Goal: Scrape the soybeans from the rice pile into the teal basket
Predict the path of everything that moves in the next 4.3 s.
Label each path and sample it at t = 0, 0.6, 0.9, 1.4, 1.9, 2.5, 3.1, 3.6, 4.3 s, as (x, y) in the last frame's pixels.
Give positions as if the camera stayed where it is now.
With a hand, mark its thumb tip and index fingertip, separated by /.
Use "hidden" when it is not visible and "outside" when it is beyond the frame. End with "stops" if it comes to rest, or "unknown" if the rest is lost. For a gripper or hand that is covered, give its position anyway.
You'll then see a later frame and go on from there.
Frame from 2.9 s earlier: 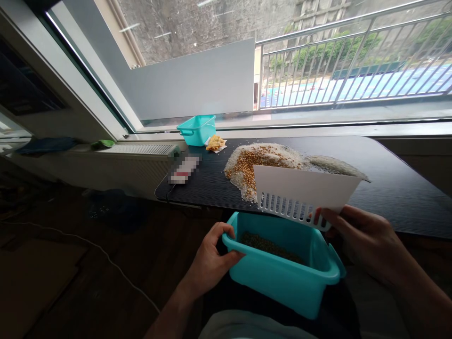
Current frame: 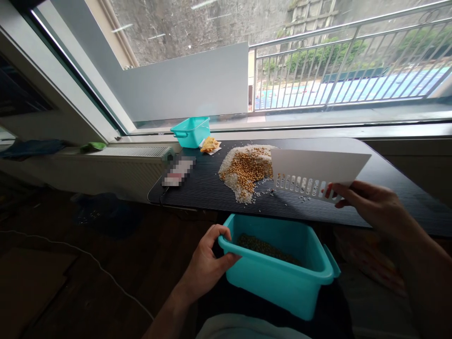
white slotted plastic scraper: (314, 172) (298, 182) (298, 184) (292, 185) (282, 193) (306, 184) (324, 171) (299, 172) (305, 180)
teal plastic basket with dark beans: (276, 263) (278, 263) (278, 262) (277, 261) (270, 260) (271, 260) (276, 263) (281, 264) (285, 266)
right hand: (325, 181)/(331, 188) (321, 194)/(315, 198) (320, 197)/(317, 204) (311, 198)/(307, 205) (296, 208)/(292, 212) (312, 203)/(311, 210) (330, 188)/(331, 197) (310, 187)/(309, 194) (318, 195)/(319, 204)

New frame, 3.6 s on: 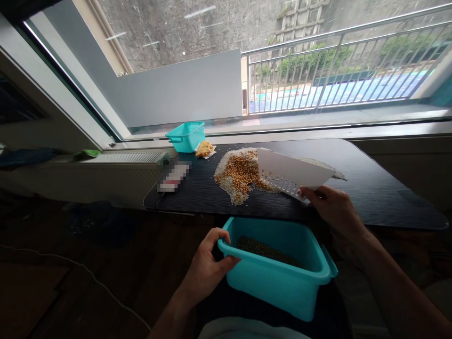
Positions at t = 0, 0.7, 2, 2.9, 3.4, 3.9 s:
white slotted plastic scraper: (291, 174) (295, 182) (304, 191) (287, 194) (268, 197) (269, 184)
teal plastic basket with dark beans: (275, 266) (279, 267) (279, 268) (277, 267) (263, 262) (253, 256)
left hand: (239, 250)/(228, 248) (239, 253)/(229, 249) (238, 253)/(229, 246) (237, 253)/(228, 246) (225, 251)/(217, 245) (219, 249)/(211, 244)
right hand: (301, 189)/(301, 195) (308, 197)/(310, 205) (318, 209)/(327, 221) (301, 206)/(306, 215) (287, 209)/(286, 211) (283, 196)/(287, 205)

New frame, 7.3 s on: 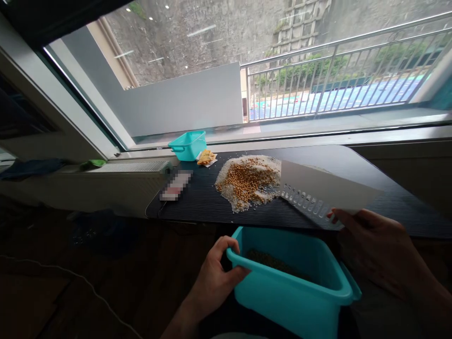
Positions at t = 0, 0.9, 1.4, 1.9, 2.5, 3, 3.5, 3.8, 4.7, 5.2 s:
white slotted plastic scraper: (320, 193) (315, 187) (305, 191) (269, 199) (231, 196) (245, 205) (311, 192) (300, 180) (293, 187) (318, 200)
teal plastic basket with dark beans: (290, 281) (292, 285) (288, 285) (257, 274) (224, 264) (213, 261) (284, 280) (283, 282) (291, 285) (294, 287)
left hand: (250, 261)/(236, 258) (250, 263)/(237, 259) (244, 264)/(232, 259) (221, 260)/(211, 256) (192, 254)/(186, 249) (182, 258)/(174, 256) (244, 262)/(232, 258) (244, 263)/(233, 260) (247, 264)/(236, 258) (247, 264)/(237, 258)
right hand: (332, 209)/(331, 218) (323, 201)/(328, 211) (315, 207)/(322, 217) (284, 214)/(287, 220) (244, 202)/(246, 209) (256, 217)/(259, 223) (321, 209)/(325, 218) (309, 194)/(312, 203) (304, 201)/(306, 209) (332, 221)/(343, 226)

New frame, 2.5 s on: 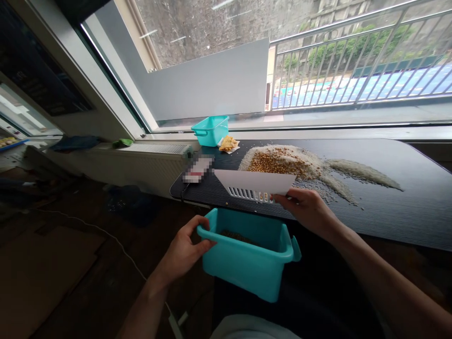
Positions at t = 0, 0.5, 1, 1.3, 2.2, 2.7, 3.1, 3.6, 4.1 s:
white slotted plastic scraper: (256, 186) (271, 197) (352, 192) (341, 176) (329, 183) (364, 202) (353, 209) (339, 190) (330, 196)
teal plastic basket with dark beans: (245, 251) (234, 246) (312, 279) (309, 280) (320, 286) (324, 288) (322, 288) (312, 281) (311, 279)
left hand: (215, 237)/(208, 231) (205, 238)/(198, 235) (267, 253)/(254, 247) (267, 254)/(255, 249) (271, 256)/(258, 248) (271, 256)/(259, 248) (269, 257)/(258, 247) (265, 254)/(253, 246) (263, 253)/(252, 245)
right hand: (271, 194)/(271, 201) (284, 211)/(284, 217) (364, 212)/(365, 223) (351, 194)/(351, 204) (344, 200)/(342, 210) (382, 227)/(394, 235) (373, 232)/(371, 237) (359, 209)/(359, 219) (350, 212)/(352, 220)

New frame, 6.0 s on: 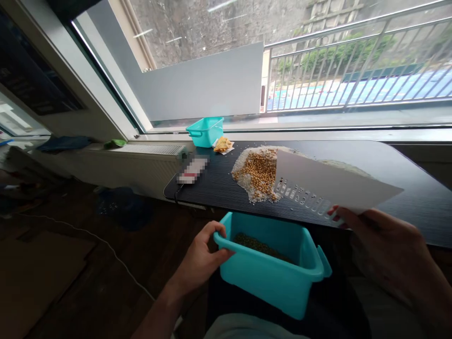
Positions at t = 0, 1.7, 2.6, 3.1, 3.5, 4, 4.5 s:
white slotted plastic scraper: (326, 187) (312, 185) (313, 196) (312, 193) (306, 197) (299, 202) (336, 188)
teal plastic basket with dark beans: (269, 262) (301, 276) (296, 274) (287, 267) stops
left hand: (231, 245)/(222, 241) (256, 252)/(244, 245) (253, 252)/(243, 244) (245, 249)/(237, 242) (249, 249)/(239, 243) (248, 250)/(238, 242) (252, 249)/(240, 245)
right hand: (331, 210)/(329, 217) (326, 201)/(329, 214) (330, 216)/(328, 222) (327, 212)/(324, 218) unknown

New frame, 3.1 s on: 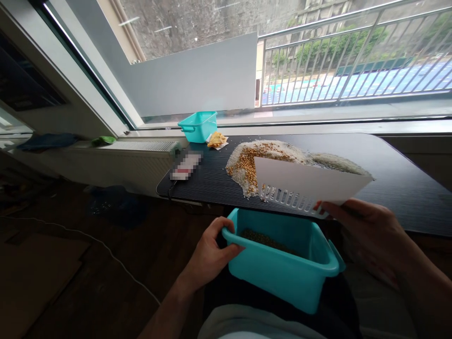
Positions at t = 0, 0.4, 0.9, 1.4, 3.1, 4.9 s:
white slotted plastic scraper: (304, 186) (299, 189) (292, 194) (328, 180) (320, 186) hidden
teal plastic basket with dark beans: (280, 258) (282, 259) (282, 258) (280, 259) (292, 265) (293, 266)
left hand: (240, 242)/(231, 236) (243, 243)/(233, 237) (242, 243)/(233, 236) (246, 242)/(234, 238) (253, 245)/(240, 240) (251, 245)/(242, 239)

